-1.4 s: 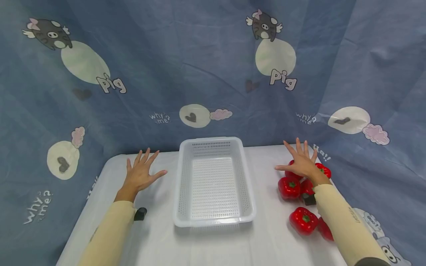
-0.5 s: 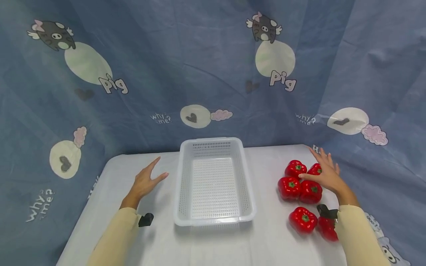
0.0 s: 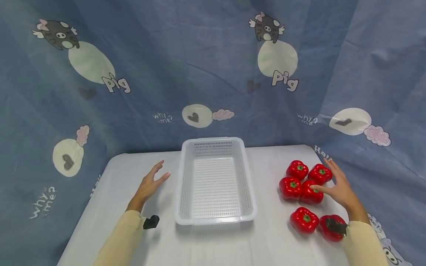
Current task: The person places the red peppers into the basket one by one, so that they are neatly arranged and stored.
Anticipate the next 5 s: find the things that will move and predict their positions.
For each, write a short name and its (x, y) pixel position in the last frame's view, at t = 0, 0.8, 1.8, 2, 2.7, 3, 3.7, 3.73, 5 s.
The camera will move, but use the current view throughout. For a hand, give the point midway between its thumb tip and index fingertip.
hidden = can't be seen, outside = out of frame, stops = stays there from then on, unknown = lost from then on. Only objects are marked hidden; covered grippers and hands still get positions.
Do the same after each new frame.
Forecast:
red bell pepper: (311, 192) (311, 192) (311, 192) (311, 192) (312, 192) (312, 191) (313, 191) (313, 191) (315, 179)
left hand: (161, 166) (166, 176) (172, 183) stops
right hand: (310, 171) (312, 184) (307, 189) (307, 189) (305, 190) (305, 190) (307, 190) (307, 190) (310, 179)

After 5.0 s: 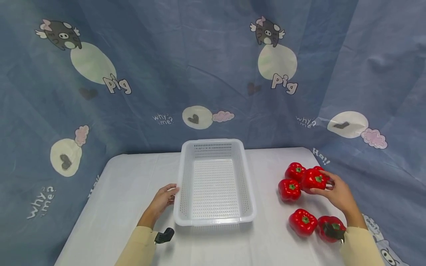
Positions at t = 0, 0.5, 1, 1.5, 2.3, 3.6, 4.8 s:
red bell pepper: (313, 180) (304, 174) (288, 164) (274, 156) (255, 147) (230, 151) (211, 153)
right hand: (309, 180) (298, 172) (283, 163) (270, 155) (250, 145) (226, 149) (206, 151)

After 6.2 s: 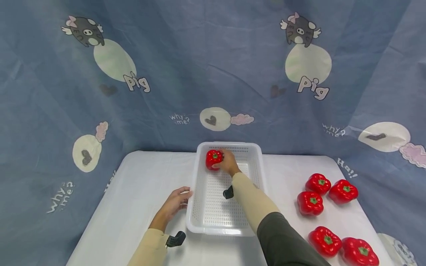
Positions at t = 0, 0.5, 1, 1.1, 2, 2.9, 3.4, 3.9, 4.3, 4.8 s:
right hand: (210, 157) (211, 156) (220, 157) (221, 157) (243, 165) (272, 174) (289, 180) (299, 187) (301, 192) (301, 195)

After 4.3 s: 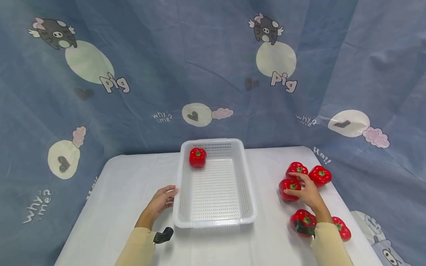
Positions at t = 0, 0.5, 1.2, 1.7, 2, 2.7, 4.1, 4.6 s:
red bell pepper: (289, 190) (290, 190) (288, 191) (287, 194) (287, 194) (286, 189) (271, 172) (261, 165)
right hand: (280, 181) (281, 184) (281, 188) (280, 191) (281, 192) (279, 187) (266, 169) (256, 162)

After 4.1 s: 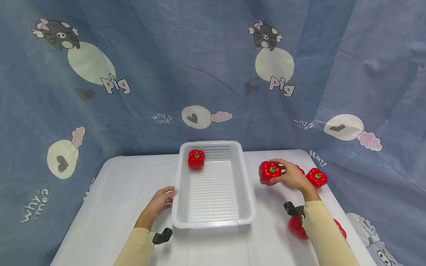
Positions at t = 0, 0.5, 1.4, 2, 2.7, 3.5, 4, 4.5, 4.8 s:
red bell pepper: (270, 173) (260, 166) (240, 160) (223, 163) (210, 168) (199, 176) (196, 176) stops
right hand: (265, 170) (255, 163) (234, 157) (217, 161) (205, 165) (193, 172) (190, 173) (188, 172) (192, 170)

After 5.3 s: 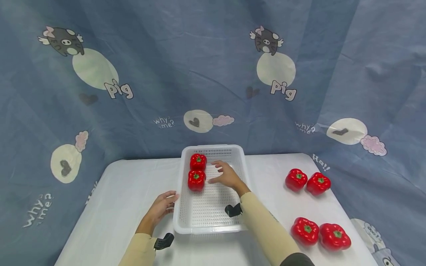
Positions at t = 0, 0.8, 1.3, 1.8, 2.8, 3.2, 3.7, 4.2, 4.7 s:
right hand: (204, 172) (223, 173) (241, 174) (261, 178) (293, 194) (302, 201) (318, 213) (322, 222) (320, 229)

